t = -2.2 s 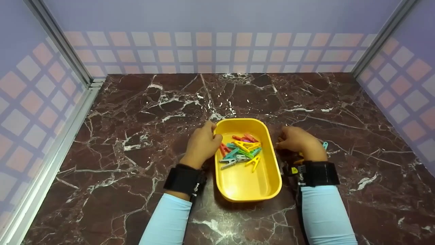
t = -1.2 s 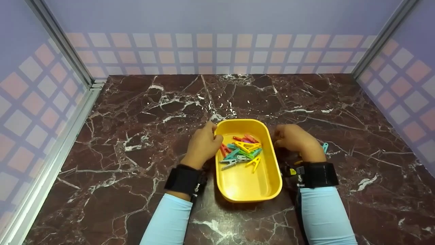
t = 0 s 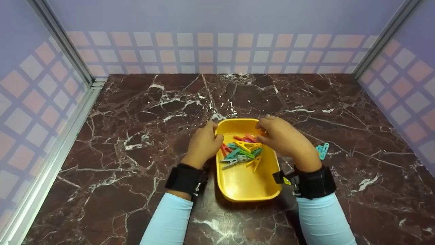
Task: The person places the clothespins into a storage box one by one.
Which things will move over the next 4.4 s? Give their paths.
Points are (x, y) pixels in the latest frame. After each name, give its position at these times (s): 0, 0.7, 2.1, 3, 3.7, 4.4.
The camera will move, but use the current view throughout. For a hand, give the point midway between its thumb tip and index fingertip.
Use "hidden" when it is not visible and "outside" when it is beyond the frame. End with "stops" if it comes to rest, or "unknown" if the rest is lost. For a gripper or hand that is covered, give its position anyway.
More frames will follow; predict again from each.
orange clothespin: (261, 131) (243, 141) (247, 139) stops
yellow clothespin: (310, 155) (310, 155) (310, 155) (306, 155) (283, 148) (281, 145)
right hand: (254, 132) (241, 142) (252, 134) (301, 150) (280, 141) (278, 143)

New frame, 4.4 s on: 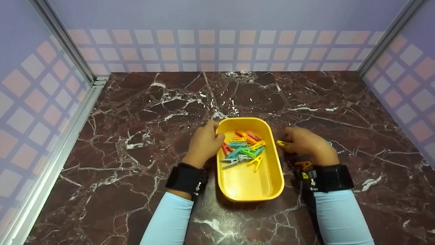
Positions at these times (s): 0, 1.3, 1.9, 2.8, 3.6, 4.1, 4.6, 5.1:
yellow clothespin: (283, 144) (255, 139) (244, 143) stops
teal clothespin: (319, 151) (319, 151) (319, 151) (319, 151) (319, 151) (319, 151) (303, 149) (288, 148)
right hand: (280, 142) (257, 138) (244, 143) (253, 136) (300, 136) (315, 139) (295, 143) (284, 137)

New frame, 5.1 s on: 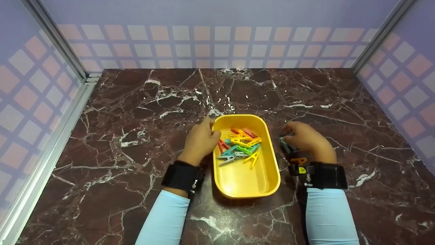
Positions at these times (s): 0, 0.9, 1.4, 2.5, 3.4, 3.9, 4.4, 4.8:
teal clothespin: (284, 144) (281, 141) (282, 137) (248, 138) (244, 142) stops
teal clothespin: (322, 148) (322, 148) (322, 148) (322, 148) (322, 148) (322, 148) (322, 148) (286, 136)
right hand: (280, 133) (282, 142) (283, 137) (249, 139) (244, 137) (265, 126) (286, 128) (285, 132)

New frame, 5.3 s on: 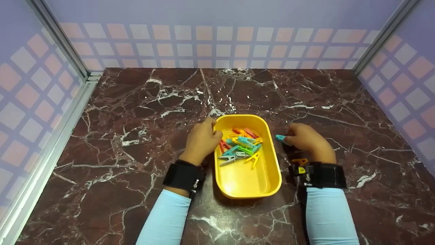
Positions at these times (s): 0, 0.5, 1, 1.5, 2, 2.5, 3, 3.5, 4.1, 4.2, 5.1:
teal clothespin: (281, 137) (281, 137) (282, 137) (281, 134) (278, 129) (271, 129) (251, 135) (243, 140) (246, 143) (251, 144) (251, 144)
right hand: (283, 136) (283, 138) (282, 139) (283, 135) (280, 131) (271, 131) (253, 136) (247, 140) (247, 137) (248, 135) (267, 129)

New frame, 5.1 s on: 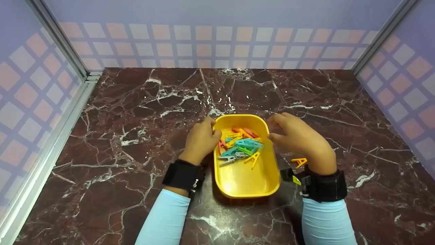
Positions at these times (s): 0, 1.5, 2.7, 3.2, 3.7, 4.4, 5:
orange clothespin: (299, 162) (299, 162) (278, 143) (277, 142) (276, 140) hidden hidden
right hand: (267, 129) (291, 139) (278, 141) (277, 140) (267, 143) stops

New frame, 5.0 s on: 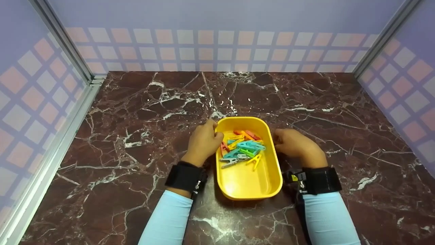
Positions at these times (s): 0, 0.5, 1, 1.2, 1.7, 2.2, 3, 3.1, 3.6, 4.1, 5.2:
orange clothespin: hidden hidden (280, 134) (277, 132) (252, 135) (243, 140) (245, 145) (245, 145) (246, 148) stops
right hand: (270, 143) (272, 143) (276, 137) (272, 134) (248, 138) (241, 142) (238, 139) (238, 140) (238, 139) (240, 139) (276, 135)

